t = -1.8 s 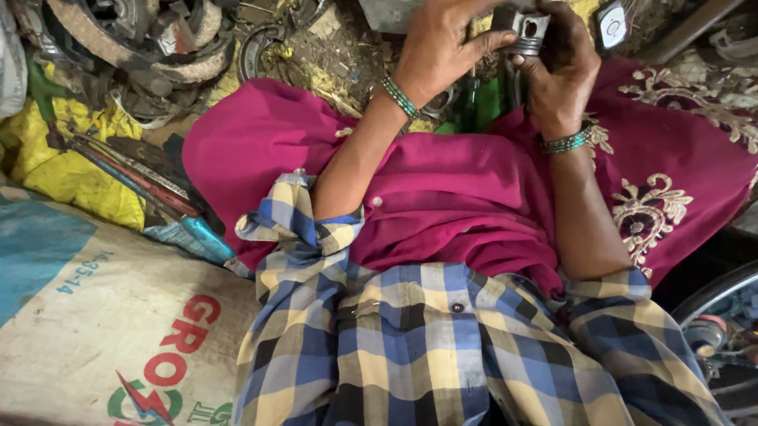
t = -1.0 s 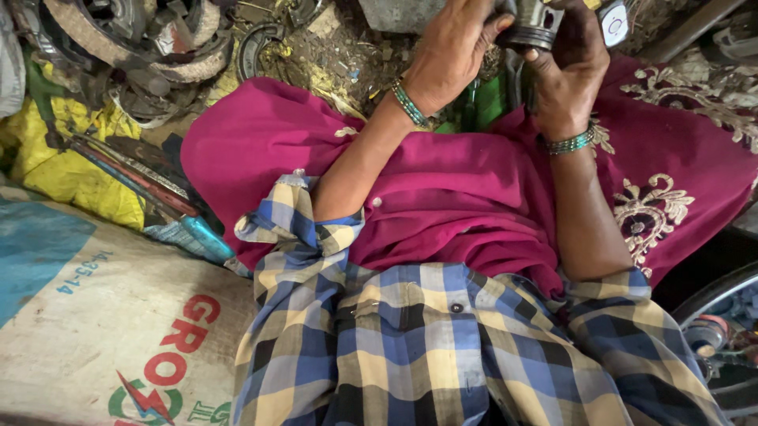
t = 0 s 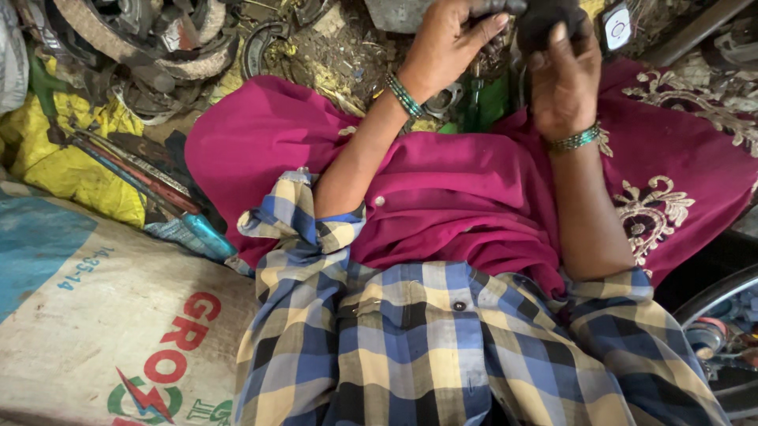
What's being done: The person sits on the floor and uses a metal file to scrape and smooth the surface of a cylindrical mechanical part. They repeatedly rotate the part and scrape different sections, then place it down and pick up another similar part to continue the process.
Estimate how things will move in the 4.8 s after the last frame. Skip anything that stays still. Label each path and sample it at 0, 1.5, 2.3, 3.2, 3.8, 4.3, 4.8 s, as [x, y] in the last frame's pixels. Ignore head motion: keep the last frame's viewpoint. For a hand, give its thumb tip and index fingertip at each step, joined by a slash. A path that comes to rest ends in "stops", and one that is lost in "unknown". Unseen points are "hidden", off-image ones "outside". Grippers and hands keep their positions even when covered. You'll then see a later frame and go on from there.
metal piston: [547, 24] [532, 13] [527, 27] [527, 29] [534, 32] [524, 55] [480, 9]
left hand: [512, 18]/[517, 4] outside [515, 48]/[523, 5] [509, 43]/[516, 13] [513, 56]/outside [520, 97]/[525, 19] [465, 5]/outside
right hand: [560, 29]/[565, 9] [537, 22]/outside [530, 58]/outside [515, 59]/[547, 2] [559, 46]/[535, 25] [565, 47]/[523, 39] [555, 30]/[563, 18]

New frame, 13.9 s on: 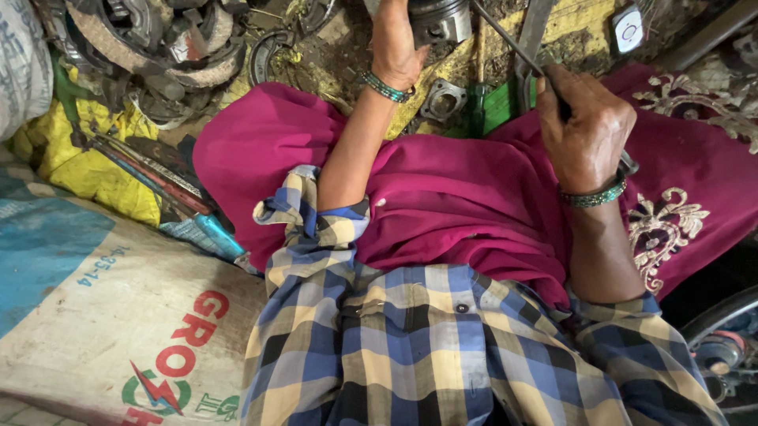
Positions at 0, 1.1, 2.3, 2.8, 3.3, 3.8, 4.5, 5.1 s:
metal piston: [439, 18] [432, 26] [438, 25] [454, 34] [474, 35] [511, 42] [509, 49] [515, 44]
long thin metal file: [547, 80] [548, 93] [561, 90] [577, 72] [527, 56] hidden hidden hidden
left hand: outside outside outside outside/[436, 1] outside unknown
right hand: [552, 80]/[551, 68] [546, 90]/[548, 80] [554, 89]/[557, 81] [586, 68]/[578, 60] [492, 87]/[535, 17] [504, 68]/[532, 19] [506, 65]/[529, 22] [513, 61]/[531, 19]

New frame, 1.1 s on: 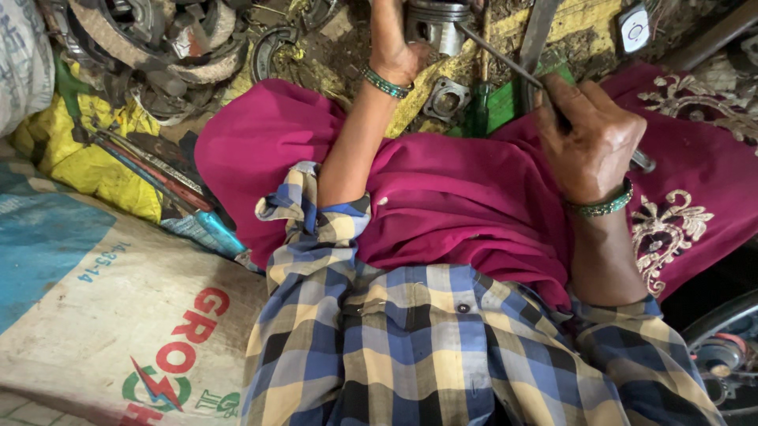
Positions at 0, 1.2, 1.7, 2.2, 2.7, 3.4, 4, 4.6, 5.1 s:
metal piston: [436, 24] [442, 22] [458, 32] [479, 33] [515, 40] [513, 48] [520, 42] [535, 29] [565, 27]
long thin metal file: [552, 92] [565, 90] [582, 71] [531, 54] hidden hidden hidden hidden hidden
right hand: [550, 89]/[552, 79] [558, 88]/[561, 80] [591, 68]/[583, 59] [496, 85]/[540, 16] [508, 67]/[537, 17] [511, 63]/[534, 20] [517, 59]/[536, 17] [562, 39]/[548, 29] [589, 29]/[567, 25]

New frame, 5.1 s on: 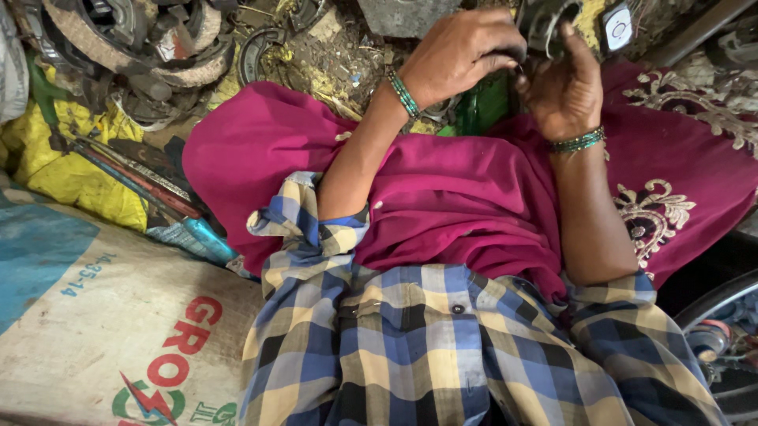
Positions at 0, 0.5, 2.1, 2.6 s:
metal piston: [548, 26] [546, 26] [511, 1] outside
left hand: [516, 67]/[517, 48] [513, 51]/[511, 34] [463, 23]/[456, 5] unknown
right hand: [572, 28]/[551, 24] [572, 23]/[560, 22] outside outside

